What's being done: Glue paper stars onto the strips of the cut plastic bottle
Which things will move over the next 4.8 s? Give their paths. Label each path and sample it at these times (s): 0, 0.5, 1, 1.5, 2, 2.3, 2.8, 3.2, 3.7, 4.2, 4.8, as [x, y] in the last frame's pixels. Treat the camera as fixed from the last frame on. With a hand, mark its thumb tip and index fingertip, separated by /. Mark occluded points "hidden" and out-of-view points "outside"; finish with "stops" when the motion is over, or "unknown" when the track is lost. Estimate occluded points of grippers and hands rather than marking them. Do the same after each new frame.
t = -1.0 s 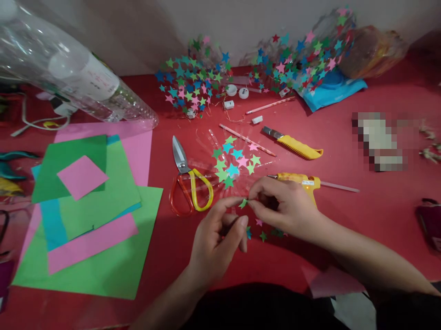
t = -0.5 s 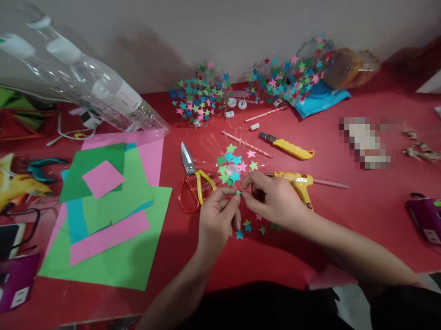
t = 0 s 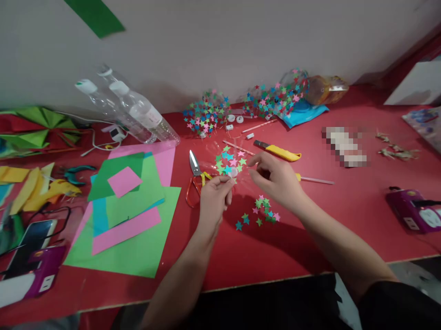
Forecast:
cut clear plastic bottle with star-tipped strips: [230, 167] [235, 168] [232, 163] [233, 162] [233, 161] [232, 159] [236, 164] [245, 171] [243, 169] [242, 166] [242, 163]
left hand: [235, 178]/[232, 183] [241, 177]/[237, 180] [237, 178]/[236, 178] [235, 179]/[237, 176] [235, 179]/[234, 176] [237, 178]/[235, 176] [238, 174]/[233, 176] [246, 176]/[241, 180] [240, 175]/[236, 179] [239, 175]/[235, 175] [242, 172]/[239, 174]
right hand: [253, 172]/[250, 169] [252, 168]/[251, 169] [239, 176]/[237, 176] [239, 176]/[236, 177] [238, 174]/[236, 177] [238, 174]/[235, 176] [250, 161]/[246, 163] [252, 161]/[250, 163] [249, 166]/[247, 169] [248, 168]/[247, 170] [244, 171]/[242, 171]

